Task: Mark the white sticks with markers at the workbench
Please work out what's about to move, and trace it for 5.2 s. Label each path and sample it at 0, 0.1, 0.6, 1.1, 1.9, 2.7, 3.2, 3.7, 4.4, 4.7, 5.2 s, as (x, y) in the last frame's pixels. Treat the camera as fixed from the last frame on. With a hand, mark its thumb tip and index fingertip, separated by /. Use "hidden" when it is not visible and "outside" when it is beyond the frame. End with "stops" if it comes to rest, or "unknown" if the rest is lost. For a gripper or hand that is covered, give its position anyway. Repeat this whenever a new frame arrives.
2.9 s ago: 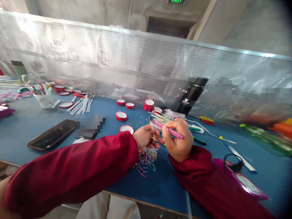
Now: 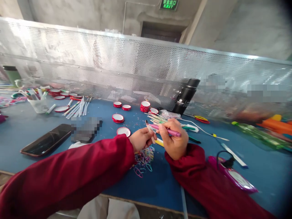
pink marker: (166, 130) (165, 131) (165, 130) (167, 131) (165, 130) (167, 131) (166, 130) (167, 131) (161, 124) (160, 124) (157, 126)
white stick with dark tip: (150, 130) (150, 130) (149, 130) (150, 129) (150, 129) (150, 129) (150, 129) (151, 129) (144, 120) (144, 119) (145, 122)
left hand: (154, 131)/(155, 138) (154, 131)/(155, 138) (154, 131)/(155, 138) (154, 131)/(155, 138) (155, 130)/(155, 138) (155, 131)/(156, 137) (156, 130)/(156, 138) (156, 130)/(156, 138) (151, 120)/(152, 127) (151, 120)/(152, 128) (151, 126)/(150, 130)
right hand: (160, 127)/(160, 131) (160, 127)/(160, 131) (160, 126)/(161, 131) (161, 126)/(162, 130) (160, 127)/(160, 130) (162, 127)/(163, 132) (162, 126)/(162, 131) (161, 126)/(161, 131) (149, 132)/(153, 121) stops

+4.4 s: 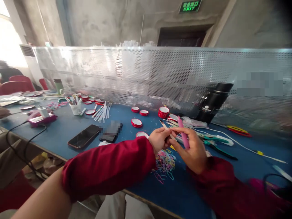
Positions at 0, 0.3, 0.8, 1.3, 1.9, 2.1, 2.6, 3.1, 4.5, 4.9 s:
pink marker: (183, 133) (183, 133) (179, 134) (176, 136) (178, 137) (178, 137) (179, 137) (180, 136) (189, 133) (192, 136)
white stick with dark tip: (165, 127) (165, 126) (166, 129) (165, 129) (169, 132) (170, 132) (170, 132) (169, 131) (169, 132) (172, 138)
left hand: (172, 128)/(174, 135) (172, 127)/(173, 136) (172, 133)/(172, 137) (172, 134)/(172, 138) (176, 138)/(174, 141) (176, 139)/(174, 141) (175, 138)/(174, 140) (176, 137)/(177, 139) (178, 137)/(177, 141) (177, 141)/(178, 148)
right hand: (171, 139)/(175, 129) (171, 138)/(176, 128) (170, 139)/(174, 129) (170, 139)/(172, 132) (172, 140)/(175, 132) (173, 141)/(175, 132) (173, 140)/(175, 131) (172, 139)/(175, 131) (185, 135)/(184, 128) (192, 135)/(185, 132)

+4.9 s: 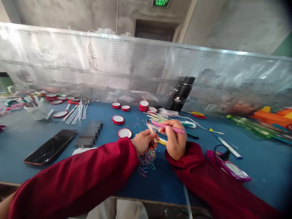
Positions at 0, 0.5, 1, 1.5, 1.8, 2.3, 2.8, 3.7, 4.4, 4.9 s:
right hand: (168, 126)/(162, 124) (163, 127)/(161, 127) (164, 127)/(161, 126) (164, 126)/(161, 126) (163, 126)/(160, 127) (163, 127)/(160, 127) (164, 126)/(162, 126) (164, 127)/(161, 126) stops

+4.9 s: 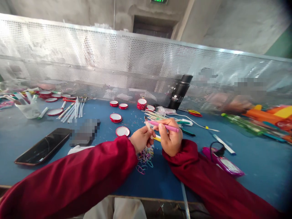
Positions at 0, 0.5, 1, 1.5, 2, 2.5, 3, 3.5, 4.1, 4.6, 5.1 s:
left hand: (154, 128)/(154, 136) (154, 129)/(154, 136) (154, 129)/(154, 136) (154, 130)/(154, 136) (154, 130)/(155, 136) (154, 129)/(155, 136) (153, 129)/(155, 136) (154, 127)/(156, 133) (153, 127)/(156, 132) (155, 128)/(154, 130) (155, 126)/(154, 130)

